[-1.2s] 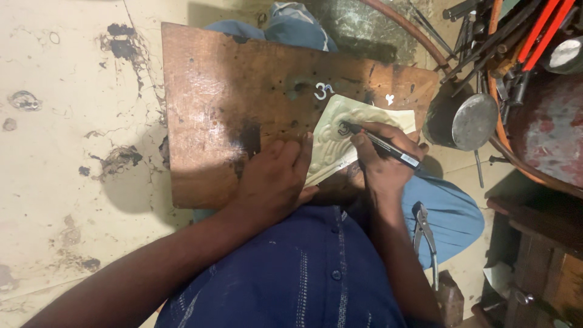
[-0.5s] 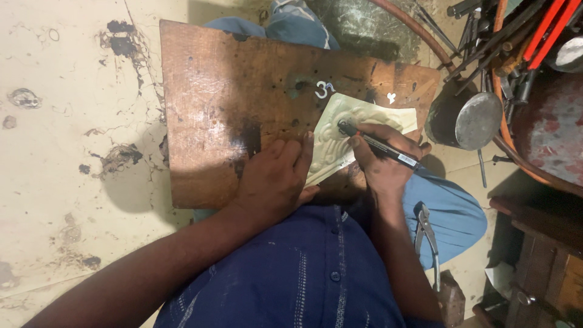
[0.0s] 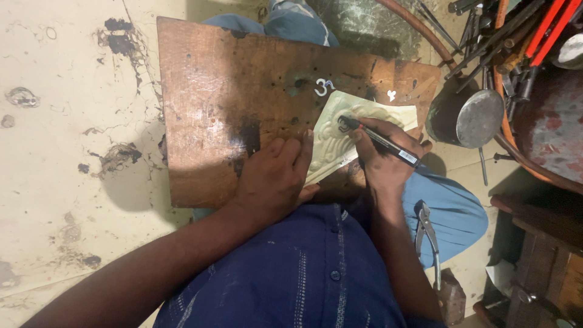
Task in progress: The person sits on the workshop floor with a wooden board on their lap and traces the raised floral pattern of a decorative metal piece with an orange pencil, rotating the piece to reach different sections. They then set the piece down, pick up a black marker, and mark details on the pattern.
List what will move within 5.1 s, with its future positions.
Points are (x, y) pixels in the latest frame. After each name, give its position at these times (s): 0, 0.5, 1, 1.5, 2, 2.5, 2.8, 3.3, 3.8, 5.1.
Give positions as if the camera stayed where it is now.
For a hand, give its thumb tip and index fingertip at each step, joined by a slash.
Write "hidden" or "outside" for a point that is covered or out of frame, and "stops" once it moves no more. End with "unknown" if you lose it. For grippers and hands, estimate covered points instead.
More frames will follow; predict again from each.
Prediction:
black marker: (381, 141) (384, 141) (386, 143) (389, 143) (387, 143) (396, 146) (390, 149) (392, 144) (384, 143) (394, 141)
right hand: (357, 130)/(366, 118) (360, 129)/(369, 120) (365, 133)/(371, 125) (367, 133)/(372, 124) (365, 131)/(373, 125) (372, 140)/(378, 131) (363, 140)/(371, 130) (368, 134)/(378, 124) (356, 132)/(367, 123) (372, 133)/(380, 125)

